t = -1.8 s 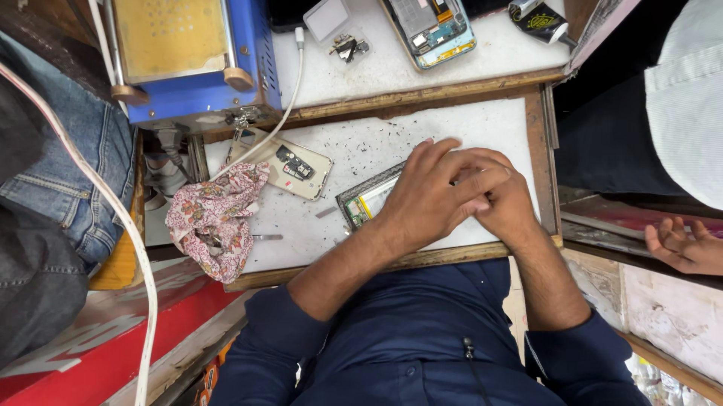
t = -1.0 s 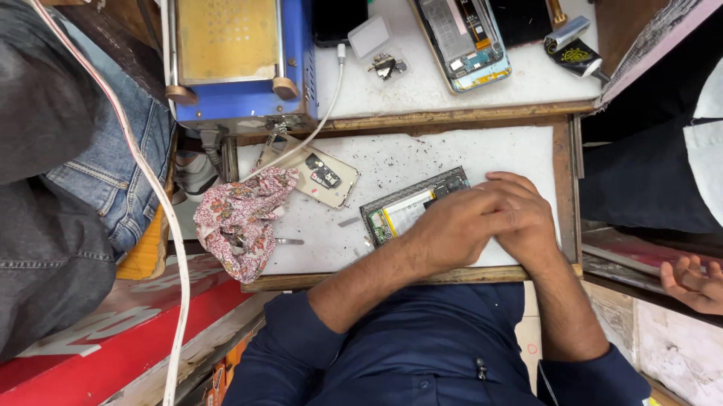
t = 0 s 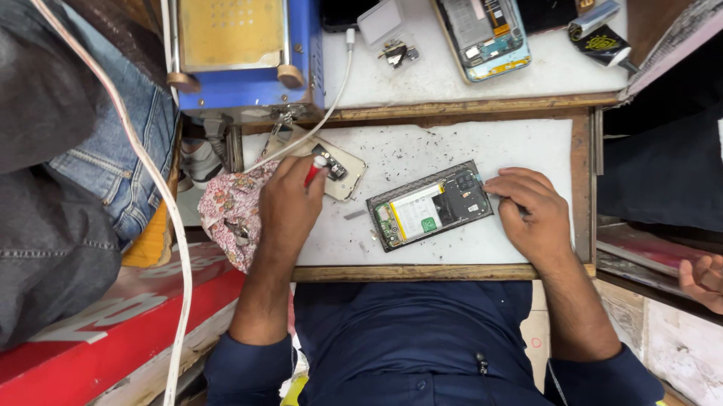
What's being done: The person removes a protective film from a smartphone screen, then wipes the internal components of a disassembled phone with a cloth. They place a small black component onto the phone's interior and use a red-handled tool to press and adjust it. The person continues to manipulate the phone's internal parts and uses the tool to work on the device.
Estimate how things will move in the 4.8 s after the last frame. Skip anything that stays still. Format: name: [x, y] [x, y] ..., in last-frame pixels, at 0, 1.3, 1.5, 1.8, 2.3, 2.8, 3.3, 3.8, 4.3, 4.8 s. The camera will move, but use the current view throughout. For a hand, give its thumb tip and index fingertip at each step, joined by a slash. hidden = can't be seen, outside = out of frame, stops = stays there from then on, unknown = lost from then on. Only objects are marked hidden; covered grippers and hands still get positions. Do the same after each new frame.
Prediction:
red-handled screwdriver: [314, 171] [300, 157] [294, 157] [294, 163] [284, 165] [299, 177] [288, 178] [273, 177] [287, 172] [232, 226]
pink floral cloth: [232, 213] [232, 213] [232, 213] [232, 213] [232, 213] [232, 213] [232, 213] [232, 213] [232, 213] [250, 212]
small black phone component: [331, 164] [331, 164] [331, 164] [331, 164] [324, 173] [327, 166] [317, 165] [302, 159] [299, 155] [301, 163]
left hand: [326, 172]/[316, 157] [310, 150]/[294, 147] [302, 151]/[287, 147] [300, 159]/[287, 153] [286, 160]/[276, 155] [318, 171]/[304, 174] [308, 171]/[301, 169] [292, 168]/[289, 161] [301, 174]/[283, 161] [244, 228]/[230, 224]
right hand: [508, 198]/[490, 187] [509, 198]/[489, 189] [508, 197]/[488, 187] [476, 199]/[461, 187] [337, 175]/[334, 161] [332, 173]/[330, 166] [331, 174]/[330, 155] [332, 166]/[338, 157] [394, 168]/[375, 159] [469, 205]/[456, 196]

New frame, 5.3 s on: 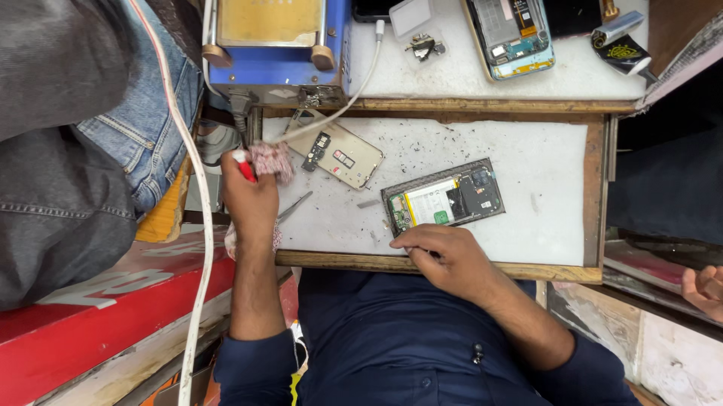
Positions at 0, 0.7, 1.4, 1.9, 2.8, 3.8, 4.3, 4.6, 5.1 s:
red-handled screwdriver: [246, 169] [287, 148] [322, 140] [323, 131] [321, 134] [344, 204] [318, 207] stops
pink floral cloth: [267, 167] [242, 183] [254, 166] [253, 169] [253, 167] [273, 167] stops
left hand: [267, 166]/[251, 152] [291, 150]/[294, 140] [317, 150]/[316, 134] [321, 140]/[315, 134] [324, 141]/[318, 134] [347, 210]/[346, 198] [337, 210]/[295, 177] [340, 208]/[303, 175] [337, 205]/[302, 174]
right hand: [414, 249]/[397, 242] [424, 250]/[408, 243] [431, 253]/[418, 246] [498, 227]/[486, 217] [493, 224]/[480, 216] [491, 226]/[479, 217] [484, 229]/[470, 220] [483, 228]/[469, 219] [511, 204]/[503, 193]

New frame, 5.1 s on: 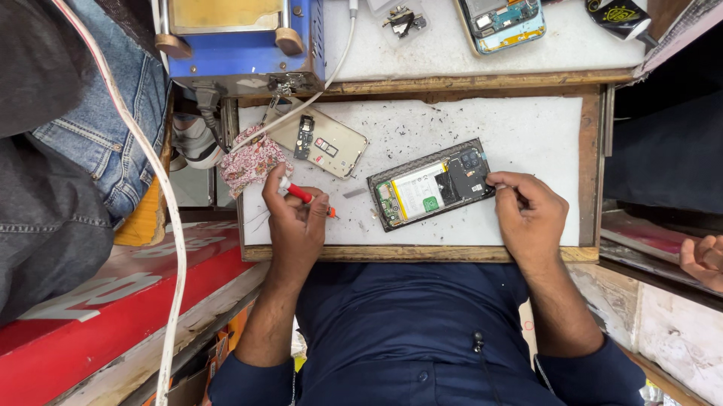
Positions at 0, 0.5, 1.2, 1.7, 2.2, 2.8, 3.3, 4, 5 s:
red-handled screwdriver: [306, 197] [401, 157] [424, 147] [422, 146] [427, 150] hidden hidden hidden [444, 187]
opened phone with exposed white battery: [429, 185] [437, 184] [444, 182] [444, 182] [448, 181] [463, 180] [463, 180] [446, 179] [447, 181]
left hand: [324, 196]/[284, 167] [413, 158]/[381, 115] [437, 149]/[414, 110] [435, 149]/[411, 110] [441, 158]/[417, 119] [461, 194]/[491, 173] [467, 178]/[502, 160] [469, 182]/[502, 165] [448, 218]/[432, 165]
right hand: [504, 186]/[495, 174] [473, 189]/[473, 172] [468, 189]/[470, 174] [466, 196]/[458, 177] [483, 187]/[482, 169] [513, 177]/[508, 167] [505, 183]/[495, 168] [497, 184]/[492, 173] [492, 186]/[484, 172]

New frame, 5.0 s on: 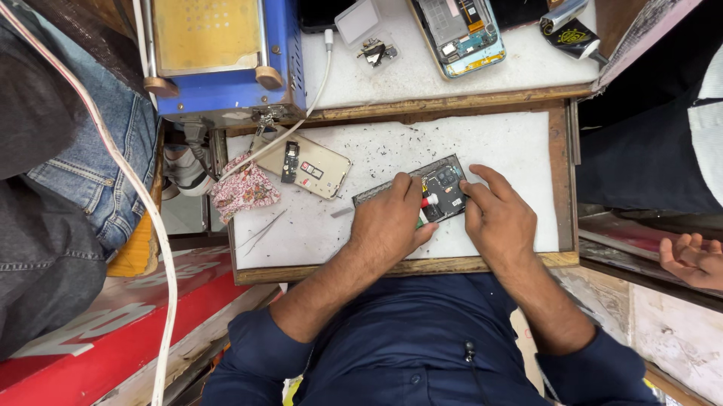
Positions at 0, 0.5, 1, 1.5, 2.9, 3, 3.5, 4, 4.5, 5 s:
red-handled screwdriver: [427, 202] [427, 198] [423, 179] [389, 217] [285, 178] [284, 176] [357, 167] [423, 136] [426, 137] [449, 147]
opened phone with exposed white battery: [427, 196] [424, 201] [429, 203] [437, 227] [420, 194] [421, 195] [425, 194] [444, 189] [446, 190] [452, 189]
left hand: [433, 232]/[414, 182] [433, 230]/[414, 179] [433, 208]/[420, 181] [420, 230]/[416, 206] [304, 172]/[267, 151] [303, 169]/[265, 149] [366, 166]/[334, 134] [434, 136]/[412, 100] [436, 139]/[416, 104] [456, 148]/[452, 112]
right hand: [472, 198]/[463, 186] [472, 198]/[467, 179] [460, 202]/[468, 180] [457, 237]/[460, 213] [466, 186]/[465, 171] [466, 186]/[465, 171] [466, 185]/[468, 167] [465, 184]/[471, 162] [458, 187]/[464, 161] [461, 187]/[471, 158]

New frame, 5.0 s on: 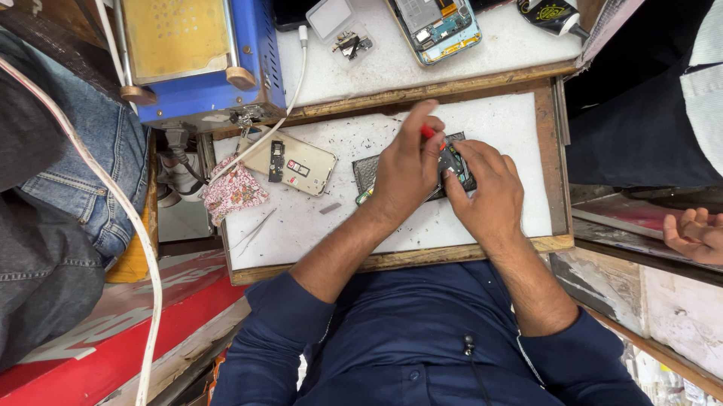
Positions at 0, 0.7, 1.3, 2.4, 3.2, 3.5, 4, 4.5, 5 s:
red-handled screwdriver: [432, 135] hidden hidden [273, 180] [379, 158] [422, 133] stops
opened phone with exposed white battery: [435, 178] [423, 190] [426, 190] [413, 184] [421, 182] [431, 178] stops
left hand: [440, 136]/[431, 100] [456, 141]/[483, 106] [459, 136]/[480, 103] [288, 178]/[244, 157] [389, 164]/[352, 123] [437, 141]/[408, 95] [437, 143]/[413, 101] stops
right hand: [449, 176]/[457, 146] [474, 165]/[474, 144] [460, 172]/[466, 143] [466, 168]/[470, 144] [480, 168]/[477, 141] stops

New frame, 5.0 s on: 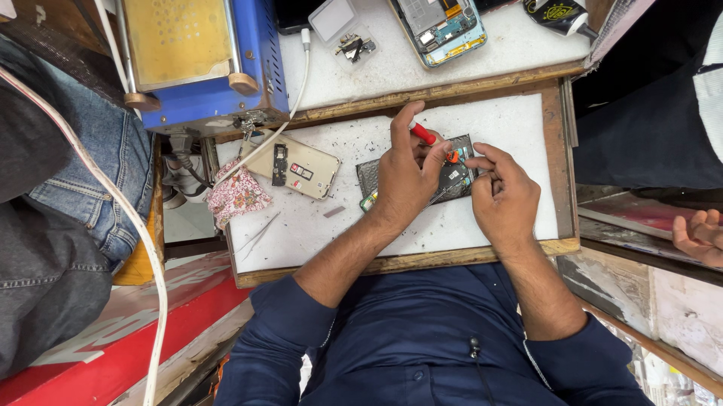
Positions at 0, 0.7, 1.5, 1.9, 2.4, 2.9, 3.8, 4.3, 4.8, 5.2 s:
red-handled screwdriver: [430, 140] hidden hidden hidden hidden [358, 139] [270, 174] [300, 220] [327, 218] [305, 200]
opened phone with exposed white battery: [441, 178] [466, 183] [375, 195] [378, 194] [379, 192] [414, 189] [413, 174] stops
small black phone component: [279, 165] [279, 165] [279, 165] [279, 165] [279, 165] [279, 165] [287, 162] [315, 185] [347, 201] [338, 195]
left hand: [444, 146]/[419, 107] [476, 170]/[515, 142] [489, 166]/[517, 141] [488, 170]/[522, 145] [496, 167]/[524, 155] [362, 149]/[367, 119] [289, 174]/[271, 156] [315, 206]/[303, 192] [330, 210]/[327, 191] [311, 198]/[311, 180]
right hand: [484, 174]/[479, 147] [487, 171]/[486, 158] [482, 170]/[488, 152] [484, 170]/[488, 156] [481, 169]/[488, 153] [434, 209]/[426, 186] [387, 209]/[380, 190] [324, 186]/[314, 164] [354, 203]/[334, 166] [358, 190]/[344, 156]

